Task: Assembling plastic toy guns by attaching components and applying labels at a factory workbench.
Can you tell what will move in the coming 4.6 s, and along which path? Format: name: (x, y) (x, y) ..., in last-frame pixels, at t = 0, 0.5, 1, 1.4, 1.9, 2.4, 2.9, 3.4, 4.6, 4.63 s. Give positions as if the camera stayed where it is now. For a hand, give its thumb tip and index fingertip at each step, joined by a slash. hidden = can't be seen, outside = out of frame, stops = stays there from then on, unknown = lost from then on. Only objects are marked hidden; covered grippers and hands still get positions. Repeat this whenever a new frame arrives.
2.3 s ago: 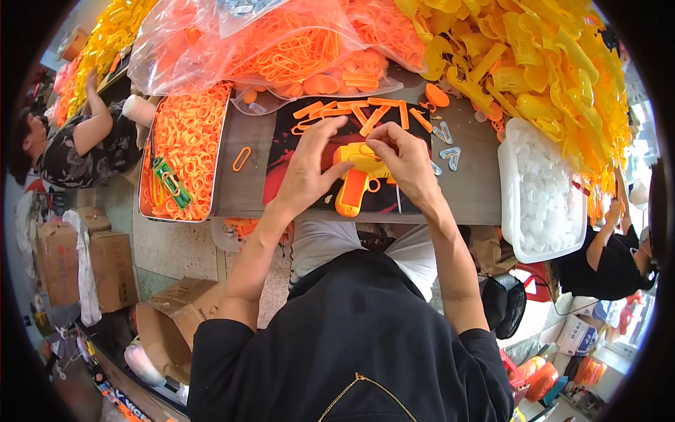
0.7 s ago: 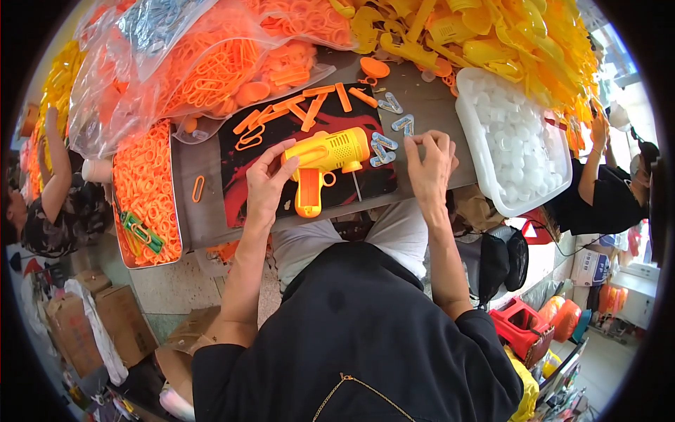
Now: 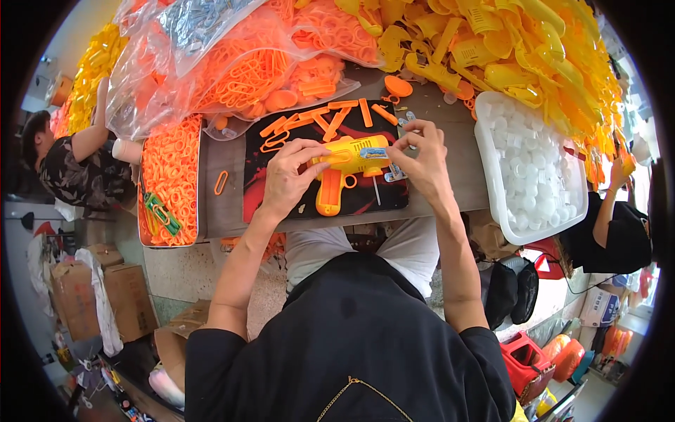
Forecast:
yellow toy gun with orange grip: (346, 160) (341, 164) (338, 164) (335, 164) (340, 163) (338, 165) (339, 162) (331, 165) (344, 162) (344, 160)
blue label sticker: (373, 153) (341, 158) (342, 158) (338, 159) (342, 160) (344, 157) hidden hidden hidden hidden
orange oval plastic loop: (220, 183) (220, 183) (220, 183) (220, 183) (220, 183) (220, 183) (220, 183) (244, 171) hidden hidden
left hand: (326, 167)/(326, 153) (328, 167)/(327, 154) (331, 169)/(327, 156) (332, 170)/(329, 154) (331, 174)/(333, 164) (330, 171)/(334, 161) (323, 168)/(315, 133) (243, 178)/(240, 172) (335, 158)/(330, 141) (335, 157)/(330, 141)
right hand: (388, 153)/(397, 152) (356, 155)/(367, 151) (358, 155)/(361, 145) (362, 173)/(345, 157) (357, 146)/(357, 135) (356, 180)/(347, 136) (355, 149)/(351, 125) (342, 161)/(342, 129) (412, 173)/(418, 171) (408, 174)/(416, 172)

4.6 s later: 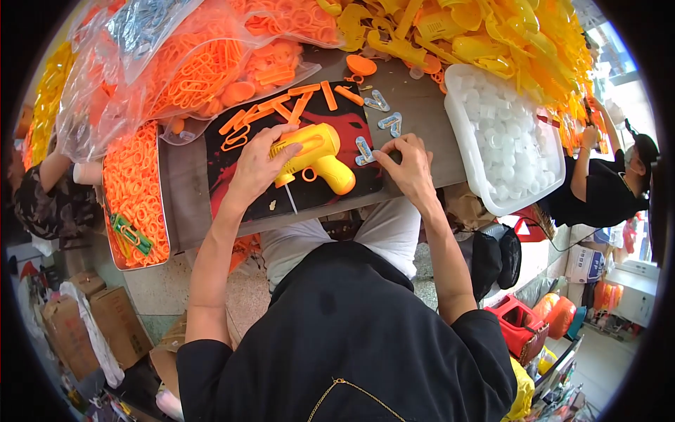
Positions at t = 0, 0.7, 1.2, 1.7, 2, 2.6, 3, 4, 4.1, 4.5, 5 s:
yellow toy gun with orange grip: (310, 150) (305, 158) (312, 151) (312, 152) (310, 154) (310, 156) (323, 191) hidden hidden hidden hidden
blue label sticker: (366, 158) (382, 128) (352, 130) (315, 143) (316, 144) (311, 149) (322, 187) hidden hidden hidden hidden
brown paper sack: (466, 209) (466, 209) (466, 209) (466, 209) (466, 209) (466, 209) (466, 209) (443, 219) (458, 225) (458, 223) (455, 228)
left hand: (300, 148)/(293, 131) (372, 135)/(372, 113) (302, 158)/(295, 143) (303, 156)/(299, 141) (303, 158)/(299, 144) (302, 160)/(302, 143) (289, 182)/(294, 162) (259, 208)/(268, 198) (266, 209)/(274, 201) (384, 244)/(395, 234) (415, 239)/(409, 234)
right hand: (379, 155)/(387, 153) (396, 127)/(393, 131) (365, 125)/(373, 131) (329, 137)/(339, 137) (329, 135)/(336, 126) (323, 141)/(321, 129) (322, 203)/(329, 162) (448, 214)/(462, 206) (452, 221)/(472, 203) (428, 252)/(431, 250) (402, 263)/(406, 264)

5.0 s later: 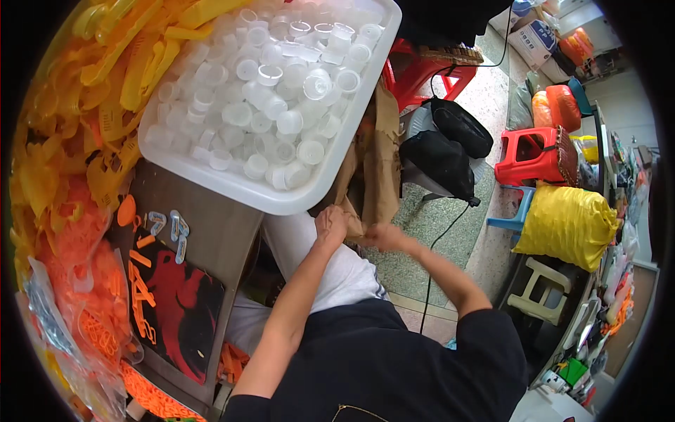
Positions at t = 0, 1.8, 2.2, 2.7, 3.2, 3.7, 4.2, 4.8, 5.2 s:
brown paper sack: (371, 169) (386, 165) (432, 164) (395, 178) (400, 169) (416, 168) (396, 176) (400, 160) (377, 199)
left hand: (349, 217)/(342, 217) (352, 268)/(359, 259) (373, 274)/(386, 263) (341, 243)/(348, 229) (327, 238)/(330, 226) (390, 270)/(396, 260) (344, 240)/(348, 229) (312, 200)/(321, 181) (287, 238)/(288, 204)
right hand: (364, 243)/(370, 238) (351, 92)/(363, 104) (395, 86)/(397, 88) (394, 26)/(383, 34) (447, 114)/(460, 111) (458, 7)/(460, 4) (423, 87)/(443, 75) (447, 146)/(444, 152) (445, 62)/(448, 62)

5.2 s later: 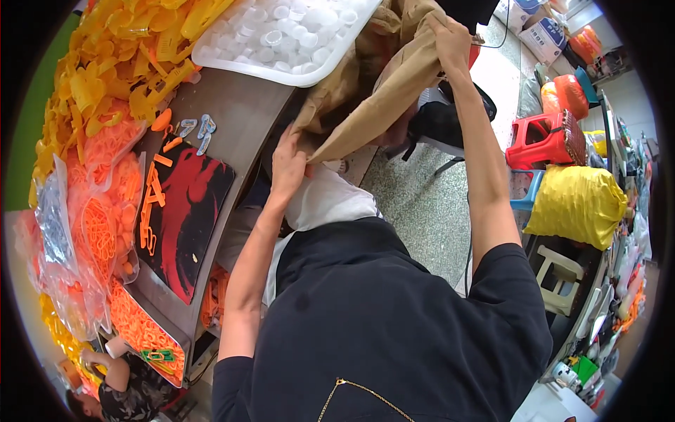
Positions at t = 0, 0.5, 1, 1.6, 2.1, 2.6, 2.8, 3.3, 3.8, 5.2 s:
brown paper sack: (371, 90) (400, 100) (400, 88) (412, 81) (399, 91) stops
left hand: (299, 156)/(303, 130) (309, 140)/(311, 118) (342, 122)/(328, 104) (369, 152)/(354, 124) (357, 152)/(344, 121) (166, 273)/(162, 266) (170, 293)/(166, 286) (192, 245)/(187, 238) (204, 243)/(197, 236) (230, 329)/(220, 325)
right hand: (427, 14)/(433, 19) (483, 114)/(483, 113) (470, 99)/(470, 103) (418, 136)/(427, 119) (392, 128)/(392, 114) (206, 127)/(206, 127) (212, 128)/(213, 129) (207, 129)/(207, 129) (93, 114)/(84, 116) (230, 146)/(220, 147)

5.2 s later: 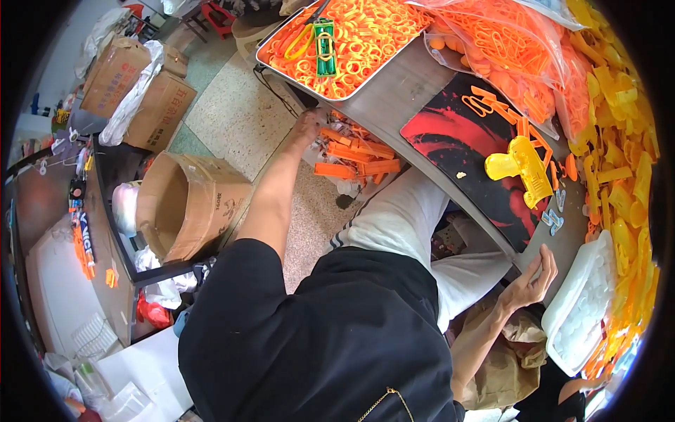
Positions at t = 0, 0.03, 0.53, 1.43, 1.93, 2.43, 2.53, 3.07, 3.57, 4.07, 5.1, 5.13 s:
yellow toy gun half shell: (524, 167) (524, 167) (524, 167) (524, 167) (524, 167) (510, 162) (500, 148) (504, 145) (493, 149) (496, 144) (506, 147) (507, 148)
white wired motor mechanism: hidden hidden hidden (435, 168) (502, 260) (550, 239) (521, 210) (509, 192) (509, 195) (516, 185) stops
orange battery holder: hidden hidden hidden (439, 208) (501, 271) (567, 295) (552, 264) (537, 252) (521, 226) (516, 217) (562, 144) (557, 140)
left hand: (314, 125)/(320, 113) (315, 123)/(321, 111) (319, 121)/(318, 110) (412, 188)/(436, 185) (483, 208)/(496, 183) (506, 150)/(515, 131) (498, 146)/(507, 126) (496, 144)/(505, 133) (495, 157)/(500, 140) (495, 156)/(494, 149) (506, 155)/(504, 139) (506, 149)/(500, 131)
right hand: (540, 255)/(543, 244) (539, 259)/(542, 248) (520, 253)/(523, 243) (450, 202)/(452, 189) (526, 248)/(530, 249) (554, 204)/(547, 202) (524, 182)/(519, 179) (508, 170)/(512, 175) (505, 170)/(506, 177) (521, 198)/(542, 193) (567, 155)/(572, 131) (559, 155)/(562, 131)

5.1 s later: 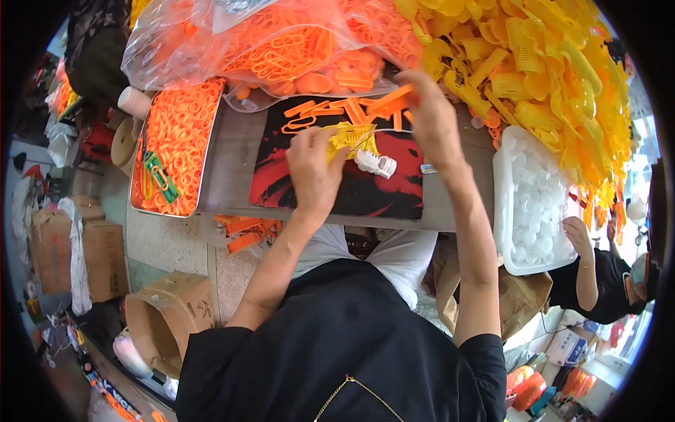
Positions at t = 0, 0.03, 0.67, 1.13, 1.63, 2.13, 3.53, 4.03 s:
yellow toy gun half shell: (348, 140) (346, 142) (340, 139) (327, 137) (329, 138) (336, 145) (339, 143) (349, 152)
white wired motor mechanism: (376, 164) (376, 164) (368, 152) (356, 140) hidden hidden (365, 155) (372, 153)
orange battery holder: (390, 101) (380, 105) (327, 159) (323, 158) (326, 154) (319, 152) (321, 149) (339, 138)
left hand: (349, 150)/(338, 137) (342, 148)/(329, 135) (333, 171)/(318, 151) (327, 174)/(313, 150) (328, 171)/(316, 144) (321, 167)/(314, 143) (322, 163)/(316, 135) (341, 149)/(344, 140)
right hand: (408, 103)/(396, 79) (396, 113)/(381, 91) (378, 159)/(384, 143) (353, 145)/(348, 136) (356, 136)/(347, 132) (360, 145)/(349, 134) (359, 159)/(368, 133) (369, 168)/(378, 147)

